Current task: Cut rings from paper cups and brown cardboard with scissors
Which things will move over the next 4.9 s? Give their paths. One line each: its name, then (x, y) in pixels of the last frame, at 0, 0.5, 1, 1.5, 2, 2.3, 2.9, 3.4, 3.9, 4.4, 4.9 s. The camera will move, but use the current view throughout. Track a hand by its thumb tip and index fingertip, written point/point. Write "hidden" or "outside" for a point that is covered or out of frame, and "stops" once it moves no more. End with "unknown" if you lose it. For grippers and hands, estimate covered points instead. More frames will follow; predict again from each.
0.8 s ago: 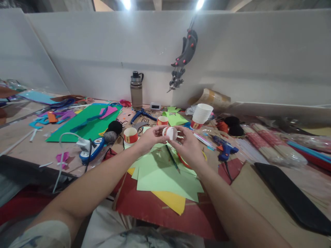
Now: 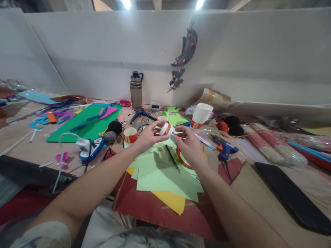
red and yellow handled scissors: (180, 156) (182, 147) (182, 135) (178, 135) (171, 137) (171, 139) (171, 139) (171, 138) (173, 140) (177, 133) (178, 136)
red and white paper cup base: (166, 130) (162, 127) (155, 119) (149, 113) (141, 110) (140, 109) (144, 111) (145, 111) (145, 112) (143, 111) (146, 114)
left hand: (169, 138)/(168, 121) (165, 134)/(164, 119) (158, 127)/(155, 112) (154, 121)/(148, 104) (147, 116)/(136, 102) (147, 115)/(133, 102) (146, 116)/(139, 104) (145, 116)/(144, 104) (148, 117)/(142, 105) (148, 117)/(139, 105) (149, 120)/(144, 106)
right hand: (173, 135)/(174, 130) (184, 151)/(184, 146) (181, 141)/(179, 131) (178, 138)/(177, 129) (170, 147)/(169, 138) (167, 150)/(167, 138) (167, 150)/(167, 139) (167, 149)/(167, 140) (170, 150)/(168, 140) (176, 148)/(174, 133) (176, 144)/(176, 137)

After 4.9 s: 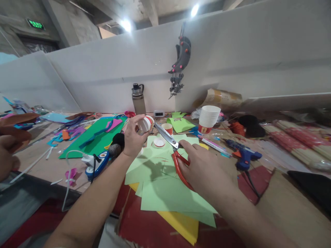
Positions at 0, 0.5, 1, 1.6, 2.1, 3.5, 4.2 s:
red and yellow handled scissors: (176, 149) (176, 148) (176, 150) (176, 150) (176, 150) (188, 154) (189, 169)
red and white paper cup base: (147, 124) (148, 125) (150, 127) (151, 127) (151, 127) (149, 124) (166, 139)
left hand: (150, 130)/(143, 117) (150, 130)/(147, 118) (148, 131)/(151, 120) (147, 132)/(152, 120) (147, 132)/(153, 121) (154, 131)/(146, 118) (169, 144)/(168, 131)
right hand: (181, 155)/(180, 146) (182, 155)/(182, 146) (181, 156)/(182, 148) (180, 157)/(181, 149) (181, 157)/(181, 150) (192, 156)/(195, 154) (173, 141)/(176, 147)

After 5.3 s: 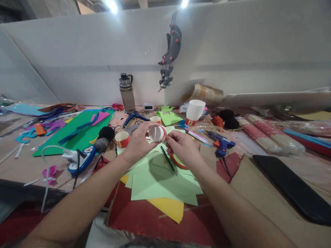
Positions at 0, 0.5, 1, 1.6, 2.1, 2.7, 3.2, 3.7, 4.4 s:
red and yellow handled scissors: (176, 160) (176, 160) (176, 160) (176, 160) (176, 160) (176, 160) (176, 160) (176, 160) (172, 148)
red and white paper cup base: (157, 134) (155, 132) (156, 132) (156, 132) (155, 132) (154, 132) (151, 132) (150, 141) (148, 155)
white paper cup bottom disc: hidden hidden hidden hidden hidden (162, 133) (161, 135) (166, 135) (149, 124)
left hand: (159, 139)/(160, 126) (162, 142)/(157, 124) (162, 142)/(157, 125) (163, 144)/(158, 125) (162, 142)/(157, 125) (161, 140)/(159, 124) (159, 142)/(158, 125) (159, 155)/(159, 141) (147, 123)/(146, 122)
right hand: (164, 136)/(167, 143) (164, 136)/(166, 141) (163, 136)/(166, 139) (163, 135)/(166, 140) (165, 132)/(166, 138) (166, 133)/(168, 137) (167, 134)/(168, 137) (171, 134)/(171, 139) (182, 154)/(177, 146)

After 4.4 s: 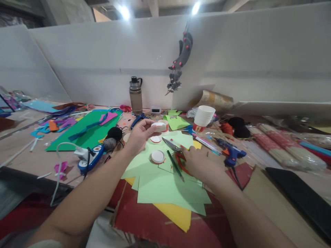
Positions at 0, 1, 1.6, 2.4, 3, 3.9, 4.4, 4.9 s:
red and yellow handled scissors: (179, 152) (173, 149) stops
white paper cup bottom disc: (159, 127) (149, 120) stops
left hand: (157, 125)/(156, 124) (148, 122)/(145, 122) (148, 122)/(145, 122) (148, 123)/(144, 122) (149, 123)/(145, 123) (143, 120)/(148, 117) stops
right hand: (189, 160)/(184, 150) (168, 153)/(167, 155) (170, 153)/(169, 158) (171, 155)/(167, 158) (171, 158)/(167, 159) (169, 153)/(175, 165) stops

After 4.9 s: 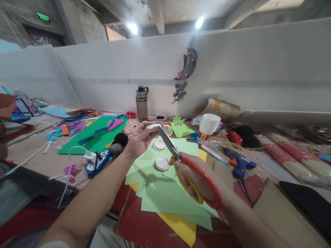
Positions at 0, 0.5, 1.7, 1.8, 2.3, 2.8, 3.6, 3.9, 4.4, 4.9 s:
red and yellow handled scissors: (179, 158) (178, 158) (188, 158) (187, 159) (210, 166) stops
white paper cup bottom disc: (154, 127) (153, 127) (161, 136) (165, 139) (173, 151) (174, 150) (171, 147) stops
left hand: (150, 127)/(154, 125) (150, 127)/(154, 125) (159, 129)/(161, 131) (164, 133)/(165, 134) (176, 145)/(176, 147) (175, 143)/(175, 146) (177, 146)/(172, 143) (176, 148)/(175, 144) (177, 147)/(177, 145) (176, 144)/(175, 142)
right hand: (174, 161)/(181, 173) (174, 161)/(180, 173) (191, 160)/(190, 156) (188, 153)/(186, 151) (178, 149)/(180, 152) (182, 148)/(181, 152) (177, 146)/(176, 145) (177, 146)/(178, 146) (177, 146)/(179, 147) (177, 145)/(176, 145)

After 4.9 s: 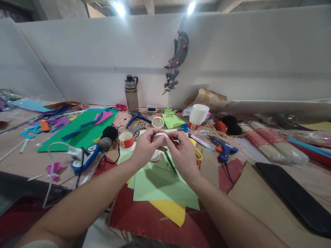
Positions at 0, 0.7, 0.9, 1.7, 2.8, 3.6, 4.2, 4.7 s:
red and yellow handled scissors: (198, 154) (198, 154) (198, 154) (198, 154) (176, 135) (172, 138) stops
white paper cup bottom disc: (161, 137) (161, 141) (162, 142) (163, 144) (140, 124) (142, 125) stops
left hand: (165, 136)/(165, 134) (166, 136)/(164, 133) (167, 138)/(165, 135) (168, 139)/(166, 137) (141, 117)/(140, 117) (144, 119)/(142, 118) (146, 120)/(144, 120) (146, 121)/(145, 120)
right hand: (166, 137)/(165, 136) (166, 138)/(166, 137) (168, 138)/(167, 140) (170, 137)/(172, 139) (181, 143)/(175, 129) (180, 144)/(175, 133) stops

